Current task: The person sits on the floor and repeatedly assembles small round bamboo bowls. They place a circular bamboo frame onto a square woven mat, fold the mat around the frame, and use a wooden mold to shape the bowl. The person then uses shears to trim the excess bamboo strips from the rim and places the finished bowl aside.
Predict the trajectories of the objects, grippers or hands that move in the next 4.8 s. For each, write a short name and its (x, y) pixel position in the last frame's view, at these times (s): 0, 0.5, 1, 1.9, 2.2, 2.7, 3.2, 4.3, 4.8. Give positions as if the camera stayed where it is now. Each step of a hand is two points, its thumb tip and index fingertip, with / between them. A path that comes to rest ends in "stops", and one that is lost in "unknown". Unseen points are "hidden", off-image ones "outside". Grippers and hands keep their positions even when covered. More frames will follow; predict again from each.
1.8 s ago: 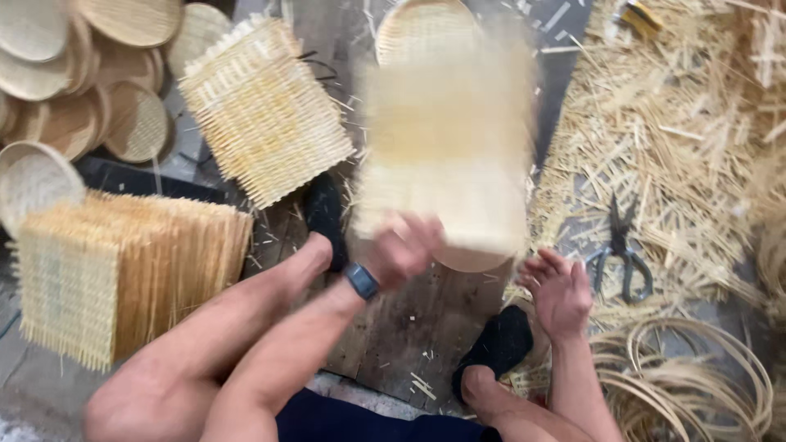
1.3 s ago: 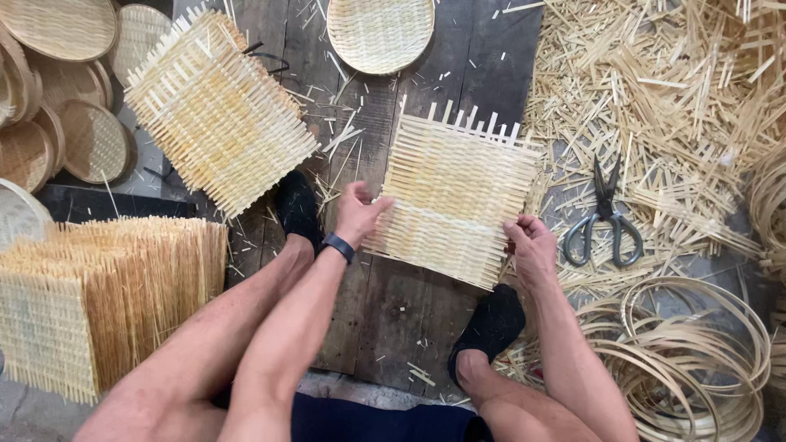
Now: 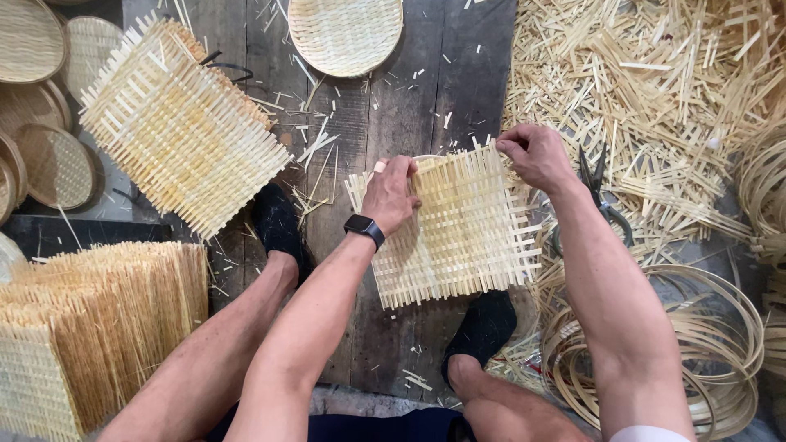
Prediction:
square woven bamboo mat: (447, 226) (451, 225) (463, 208) (427, 203) (426, 203) (432, 197) (439, 200) (472, 217) (472, 217)
thin bamboo hoop: hidden hidden hidden hidden hidden hidden hidden (709, 316) (752, 309)
thin bamboo hoop: hidden hidden hidden hidden hidden hidden hidden (694, 309) (733, 299)
left hand: (419, 201)/(410, 169) (415, 200)/(416, 163) (404, 210)/(365, 175) (379, 206)/(373, 196) (380, 207)/(371, 196) (380, 204)/(371, 193) (381, 205)/(371, 194) (343, 183)/(313, 166) (337, 181)/(310, 166)
right hand: (501, 145)/(502, 144) (508, 153)/(508, 151) (508, 248)/(508, 240) (485, 219)/(493, 212) (485, 219)/(494, 213) (486, 214)/(499, 205) (488, 215)/(499, 206) (635, 304)/(641, 301) (641, 287)/(651, 290)

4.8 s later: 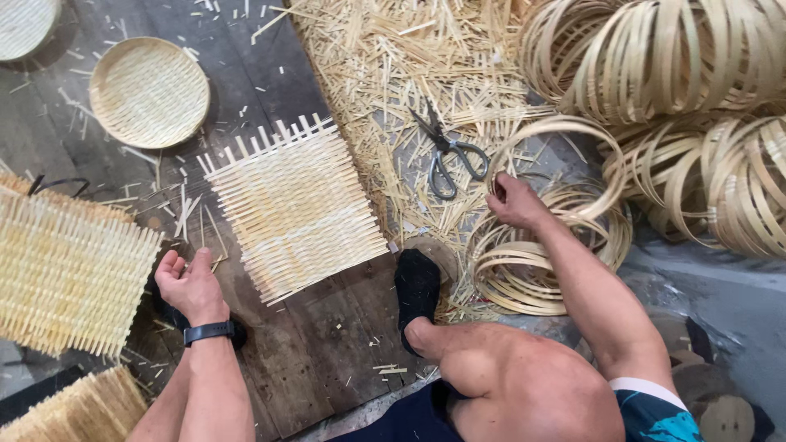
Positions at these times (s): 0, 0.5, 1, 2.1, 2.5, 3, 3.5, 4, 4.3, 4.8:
thin bamboo hoop: (556, 169) (559, 167) (552, 139) (457, 192) (446, 182) (446, 183) (409, 188) (352, 219) (316, 241) (300, 285)
thin bamboo hoop: (560, 173) (564, 170) (559, 141) (484, 188) (587, 219) (553, 225) (559, 221) hidden hidden hidden
left hand: (204, 252)/(173, 253) (279, 230)/(251, 218) (345, 233)/(332, 219) (460, 238)/(464, 220) (426, 219)/(433, 204) (426, 211)/(416, 193) (354, 218)/(356, 212) (265, 206)/(295, 203) (219, 253)/(243, 261) (202, 269)/(217, 292)
right hand: (488, 198)/(498, 197) (490, 197)/(497, 179) (507, 193)/(503, 175) (478, 258)/(475, 251) (556, 255)/(561, 248) (508, 245)/(508, 235) (446, 222)/(448, 210) (391, 285)/(386, 257) (375, 148)/(362, 179) (327, 192)/(357, 234)

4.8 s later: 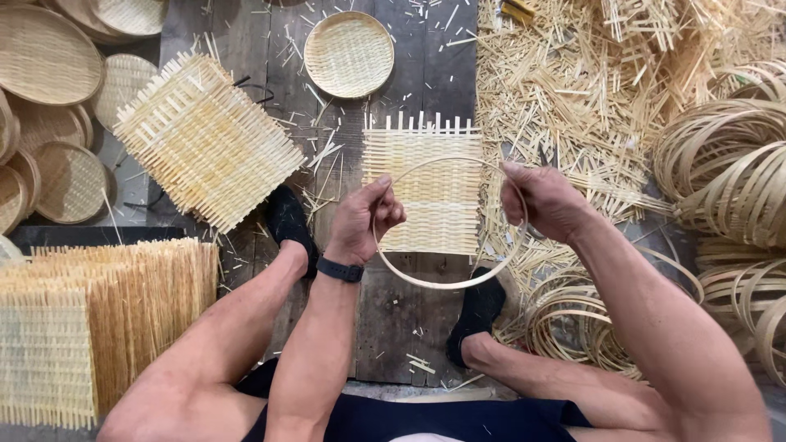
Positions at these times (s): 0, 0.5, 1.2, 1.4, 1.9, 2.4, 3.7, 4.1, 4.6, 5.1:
square woven bamboo mat: (421, 188) (421, 188) (421, 188) (421, 188) (421, 188) (421, 188) (421, 171) stops
thin bamboo hoop: (450, 222) (437, 223) (416, 190) (419, 188) (422, 190) stops
left hand: (383, 177)/(385, 198) (370, 176)/(372, 196) (370, 190)/(364, 179) (373, 191)/(369, 181) (375, 194)/(369, 191) (375, 193)/(369, 192) (424, 141)/(418, 145) stops
right hand: (508, 160)/(519, 201) (490, 162)/(490, 197) (464, 187)/(469, 178) (466, 190)/(472, 181) (468, 189)/(473, 184) (469, 187)/(474, 183) (398, 238)/(402, 190) (405, 229)/(401, 196) (408, 227)/(401, 201) (401, 230)/(402, 201)

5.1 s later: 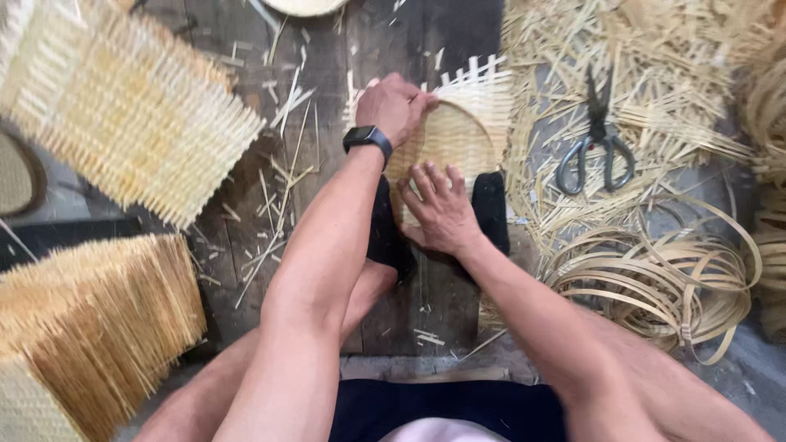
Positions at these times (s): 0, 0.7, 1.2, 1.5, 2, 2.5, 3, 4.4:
square woven bamboo mat: (432, 150) (429, 175) (430, 181) (429, 183) (444, 145) (434, 192) (429, 165) (439, 175)
round wooden mold: hidden hidden hidden hidden (447, 167) (436, 191) (431, 165) (441, 175)
thin bamboo hoop: (440, 166) (429, 177) (433, 184) (432, 186) (447, 158) (434, 192) (432, 165) (441, 175)
black metal shears: (597, 133) (597, 133) (597, 133) (597, 133) (597, 133) (597, 133) (597, 133) (582, 149)
left hand: (435, 95)/(423, 101) (431, 109)/(416, 109) (376, 147)/(370, 161) (372, 147)/(371, 156) (362, 139)/(363, 140) (314, 183)/(318, 191) (321, 182)/(320, 176) (436, 201)/(442, 152)
right hand: (405, 221)/(406, 182) (470, 88)/(450, 98) (391, 118)/(420, 122) (392, 121)/(421, 132) (541, 131)/(515, 150) (527, 175)/(570, 125) (405, 170)/(459, 117) (567, 190)/(594, 174)

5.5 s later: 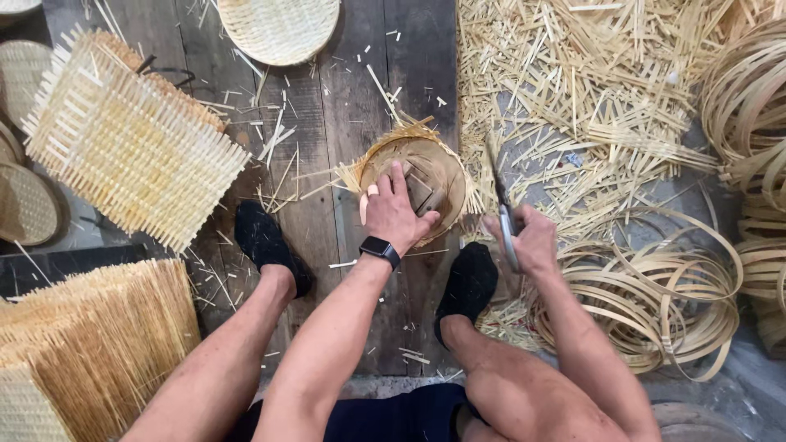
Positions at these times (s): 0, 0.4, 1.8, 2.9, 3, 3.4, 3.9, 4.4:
black metal shears: (504, 206) (485, 177) (492, 176) (490, 172) (490, 172) (492, 177) (483, 172) (508, 163)
left hand: (436, 218)/(393, 161) (429, 227)/(406, 160) (407, 215)/(407, 165) (434, 211)/(379, 166) (434, 212)/(380, 166) (423, 222)/(387, 161) (414, 232)/(405, 160) (424, 228)/(413, 158)
right hand: (485, 222)/(507, 227) (499, 189)/(519, 189) (502, 180)/(521, 182) (500, 180)/(523, 175) (499, 184)/(523, 172) (510, 196)/(520, 171) (509, 179)/(518, 172) (534, 170)/(527, 166)

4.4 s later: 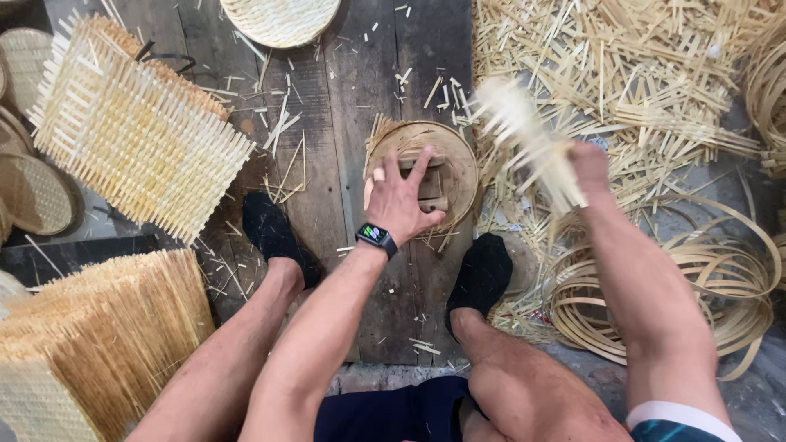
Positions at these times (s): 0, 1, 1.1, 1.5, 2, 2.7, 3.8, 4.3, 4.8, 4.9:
square woven bamboo mat: (420, 177) (425, 182) (424, 180) (427, 179) (427, 185) (426, 185) (422, 183) (426, 192) stops
round wooden mold: (421, 178) (426, 183) (425, 181) (428, 180) (428, 185) (426, 186) (424, 185) (425, 197) stops
thin bamboo hoop: (421, 177) (425, 182) (425, 181) (427, 180) (427, 185) (426, 185) (422, 183) (426, 192) stops
black metal shears: (530, 148) (591, 127) (568, 160) (501, 165) (501, 163) (508, 165) (539, 165) (572, 141) stops
left hand: (438, 217)/(427, 144) (442, 212)/(397, 152) (441, 211)/(400, 151) (443, 206)/(405, 147) (436, 215)/(421, 148) (458, 204)/(388, 157) (435, 224)/(419, 142) (427, 134)/(421, 130) (415, 146)/(411, 142) (415, 146)/(411, 142)
right hand: (559, 154)/(551, 149) (574, 141)/(597, 158) (558, 175)/(572, 187) (510, 181)/(535, 182) (521, 170)/(538, 169) (527, 171)/(548, 165) (544, 165)/(554, 163) (486, 181)/(491, 174) (473, 182)/(476, 181) (473, 181)/(477, 180)

